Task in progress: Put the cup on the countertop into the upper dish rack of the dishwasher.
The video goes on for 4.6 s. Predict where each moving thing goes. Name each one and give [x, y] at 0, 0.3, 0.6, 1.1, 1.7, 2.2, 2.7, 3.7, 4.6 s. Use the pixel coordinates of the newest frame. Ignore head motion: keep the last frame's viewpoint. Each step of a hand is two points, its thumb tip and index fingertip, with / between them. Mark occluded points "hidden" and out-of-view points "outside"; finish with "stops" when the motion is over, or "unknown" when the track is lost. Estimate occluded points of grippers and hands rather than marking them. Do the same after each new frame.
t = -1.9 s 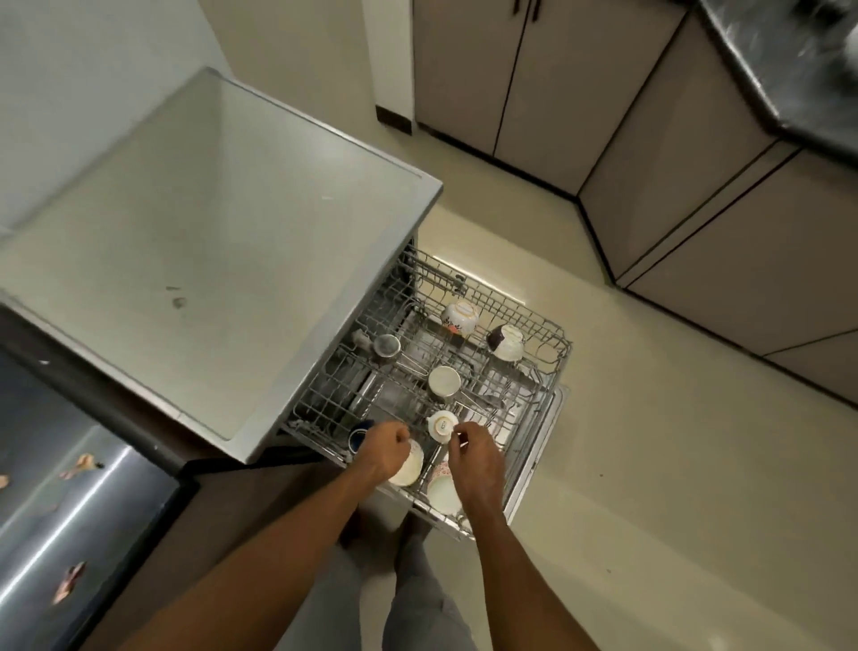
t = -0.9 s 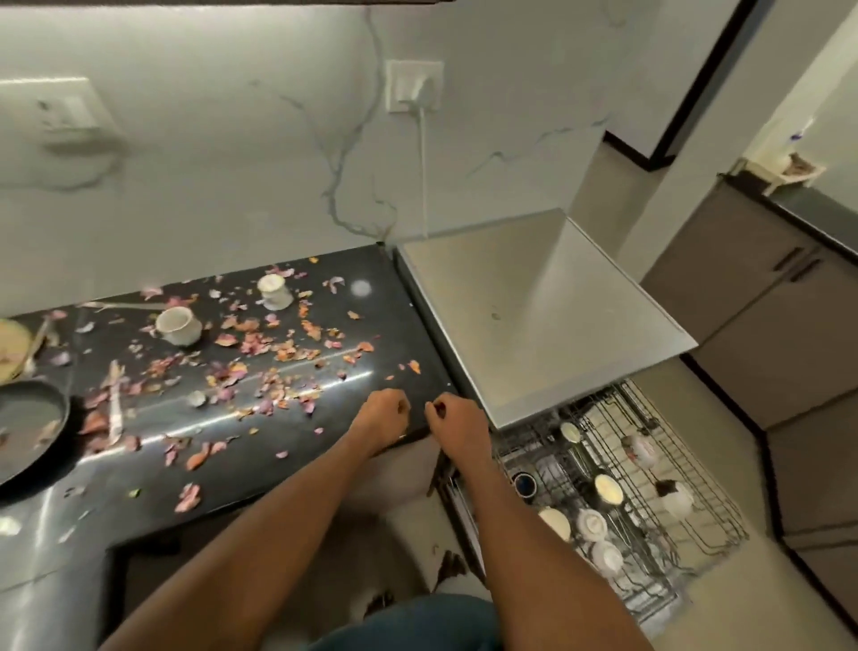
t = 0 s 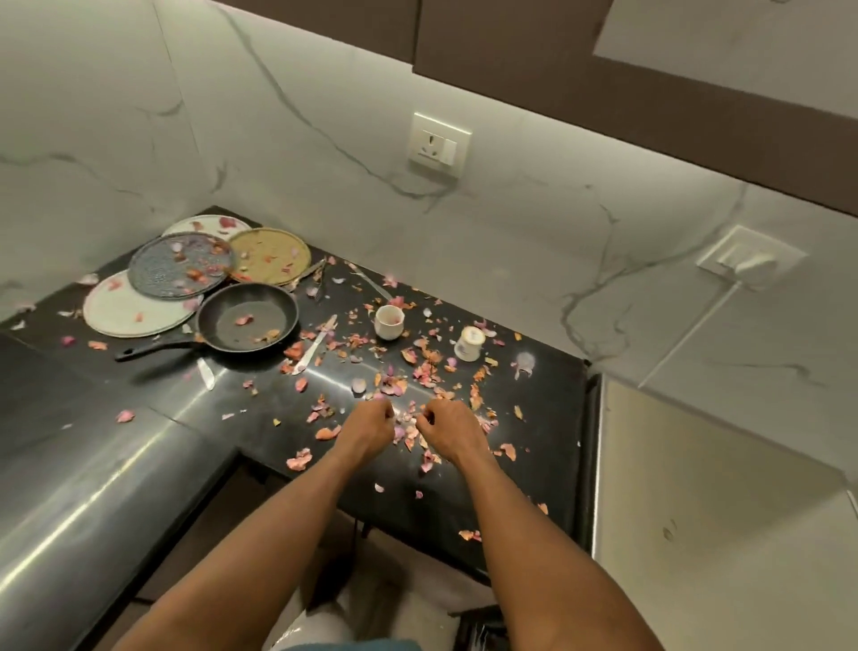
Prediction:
small white cup with pink print: [389, 321] [389, 321] [389, 321] [394, 319] [425, 338] [426, 341] [450, 361] outside outside
left hand: [388, 423]/[390, 426] [389, 370]/[394, 368] [388, 332]/[380, 316] [402, 330]/[393, 301] [434, 343]/[424, 325] [428, 367]/[433, 335] [449, 383]/[452, 353] outside outside
right hand: [421, 417]/[428, 432] [418, 381]/[419, 388] [407, 356]/[405, 361] [420, 356]/[416, 357] [442, 326]/[426, 339] [414, 335]/[430, 324] [454, 350]/[460, 354] outside outside

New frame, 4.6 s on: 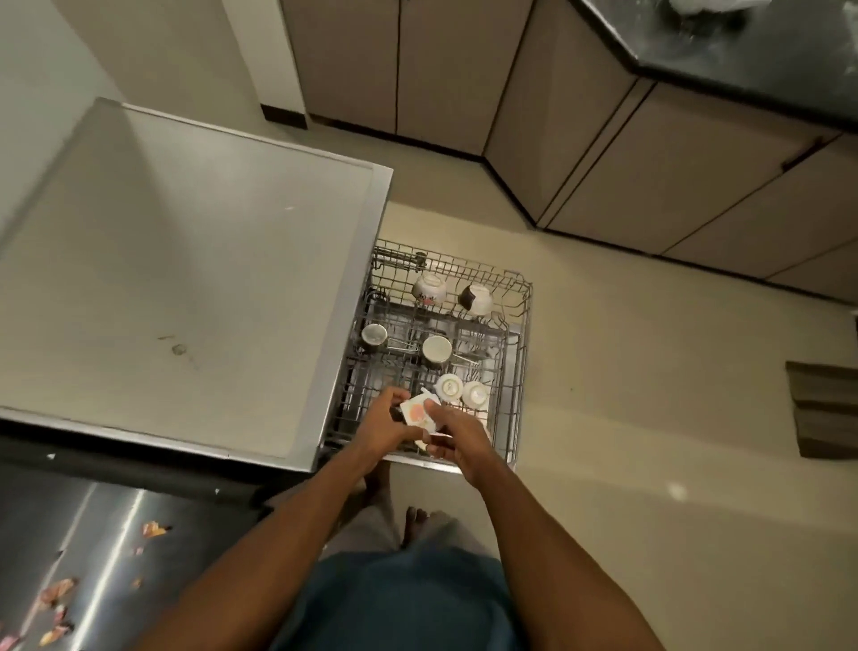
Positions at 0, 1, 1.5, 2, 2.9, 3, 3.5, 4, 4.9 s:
small white cup with pink print: [420, 411] [413, 376] [412, 382] [411, 377] [420, 383] stops
left hand: [424, 440]/[409, 403] [418, 375]/[407, 367] [411, 383]/[407, 372] [403, 378]/[401, 374] [396, 444]/[405, 453] [405, 469]/[412, 476] [354, 562]/[364, 562] outside outside
right hand: [424, 407]/[423, 415] [412, 388]/[422, 360] [418, 395]/[423, 363] [413, 378]/[419, 368] [439, 437]/[434, 429] [445, 451]/[439, 445] [381, 517]/[386, 525] outside outside

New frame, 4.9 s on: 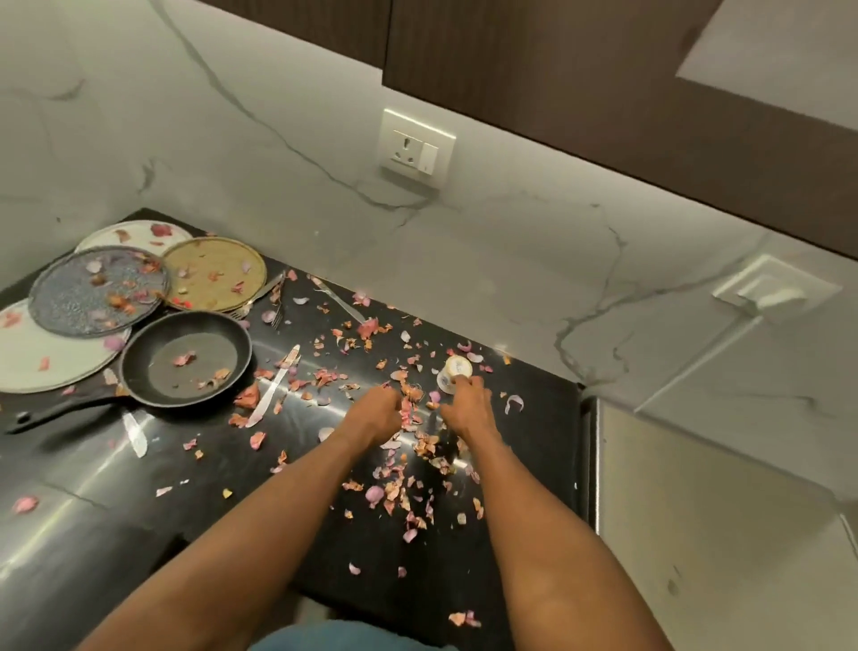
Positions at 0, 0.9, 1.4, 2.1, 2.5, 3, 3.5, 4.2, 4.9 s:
small white cup with blue print: [454, 373] [418, 386] [390, 420] [447, 618] outside outside outside outside outside
left hand: [390, 412]/[397, 420] [400, 401]/[401, 403] [403, 444]/[390, 408] [457, 646]/[452, 623] outside outside outside outside outside
right hand: [442, 404]/[455, 381] [422, 394]/[433, 387] [382, 464]/[391, 421] outside/[453, 634] outside outside outside outside outside

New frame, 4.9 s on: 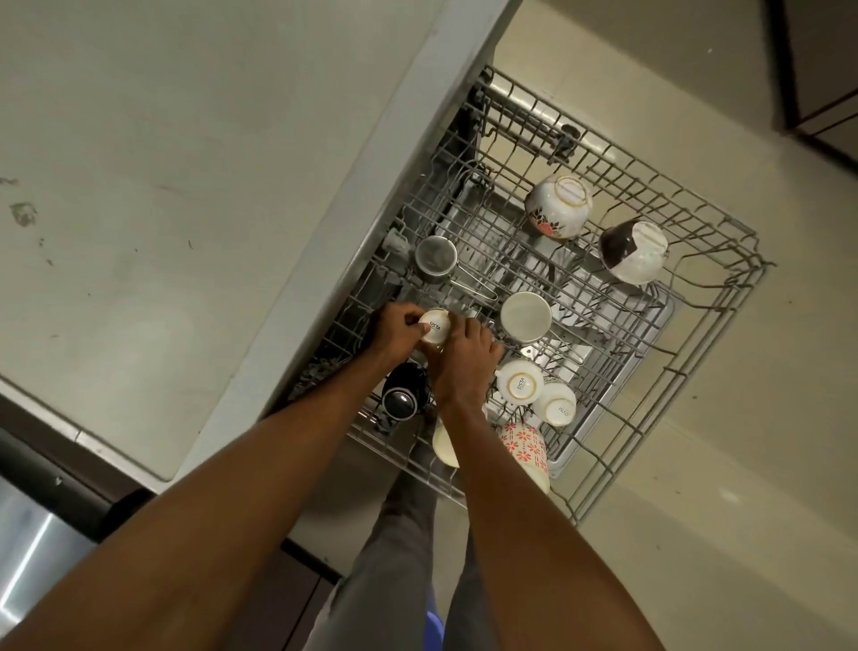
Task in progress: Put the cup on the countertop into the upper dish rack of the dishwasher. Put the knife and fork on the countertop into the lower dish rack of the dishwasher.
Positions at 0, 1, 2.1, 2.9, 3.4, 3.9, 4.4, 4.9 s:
left hand: [422, 331]/[423, 318] [402, 432]/[414, 429] outside outside outside outside outside outside
right hand: [420, 344]/[453, 314] [505, 430]/[495, 408] outside outside outside outside outside outside

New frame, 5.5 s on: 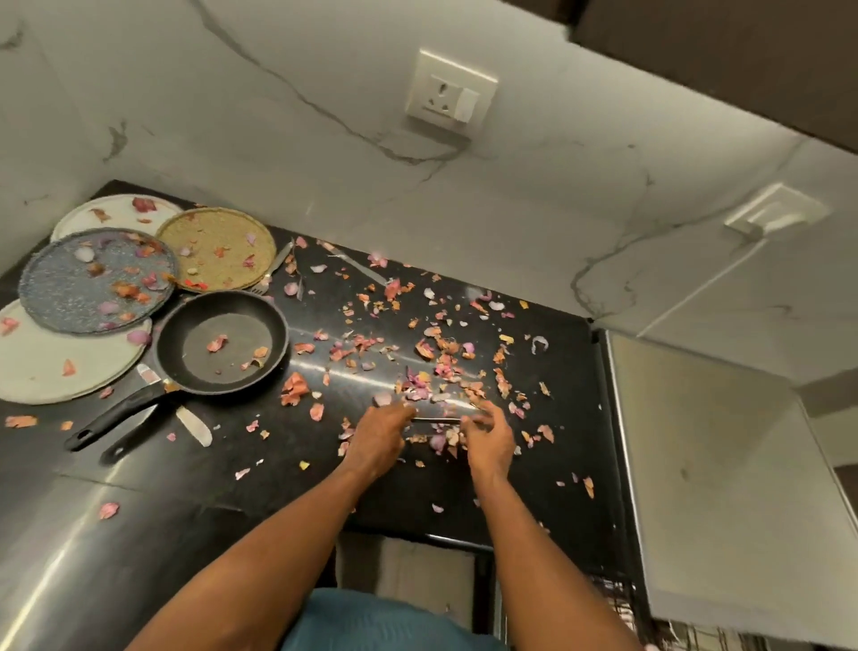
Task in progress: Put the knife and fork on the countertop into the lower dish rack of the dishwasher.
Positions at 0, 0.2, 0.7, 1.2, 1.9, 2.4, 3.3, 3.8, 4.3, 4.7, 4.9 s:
steel table knife: [437, 419] [466, 452] [559, 611] outside outside outside [492, 524] [580, 641] outside outside outside
left hand: [393, 434]/[412, 422] [435, 457]/[455, 450] [552, 615]/[551, 618] outside outside outside [479, 522]/[469, 520] [599, 625]/[603, 642] outside outside outside
right hand: [466, 421]/[475, 403] [481, 470]/[482, 460] [594, 646]/[588, 642] outside outside outside [522, 557]/[521, 554] outside outside outside outside

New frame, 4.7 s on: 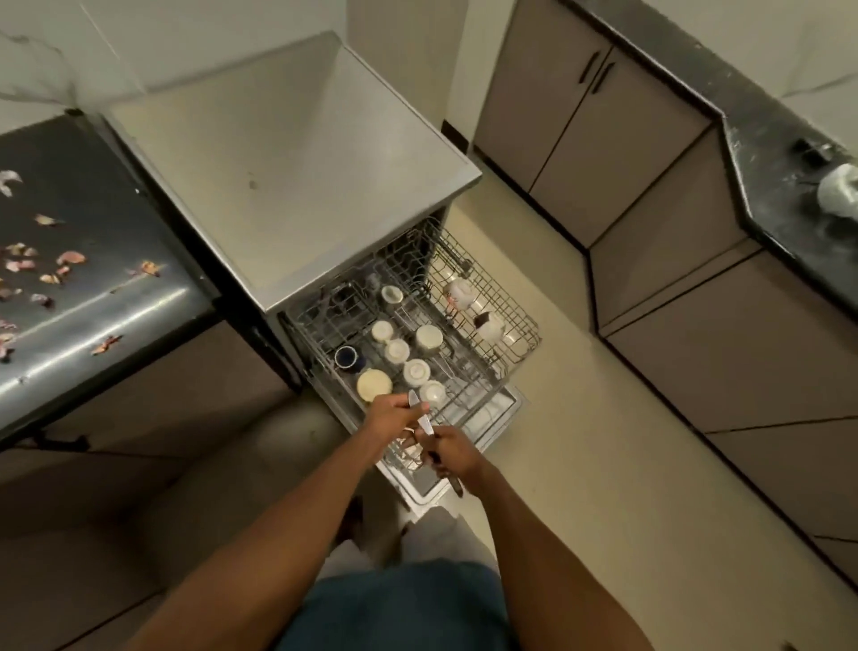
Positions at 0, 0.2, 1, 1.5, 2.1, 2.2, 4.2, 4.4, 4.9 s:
steel table knife: [428, 428] [458, 429] [567, 447] [558, 437] [519, 431] [512, 429] [509, 368] [502, 359] [450, 299]
grey wire dish rack: [421, 338] [421, 338] [421, 338] [421, 338] [421, 338] [421, 338] [415, 331] [408, 323] [362, 272]
left hand: [429, 413]/[425, 418] [455, 413]/[452, 415] [545, 430]/[546, 432] [533, 433]/[534, 429] [508, 443]/[510, 440] [502, 441]/[505, 439] [457, 419]/[455, 419] [448, 412]/[446, 412] [391, 346]/[393, 335]
right hand: [418, 434]/[414, 453] [450, 436]/[445, 453] [566, 454]/[564, 464] [569, 441]/[570, 444] [530, 423]/[531, 425] [525, 423]/[524, 426] [493, 380]/[496, 368] [485, 370]/[488, 357] [434, 311]/[434, 302]

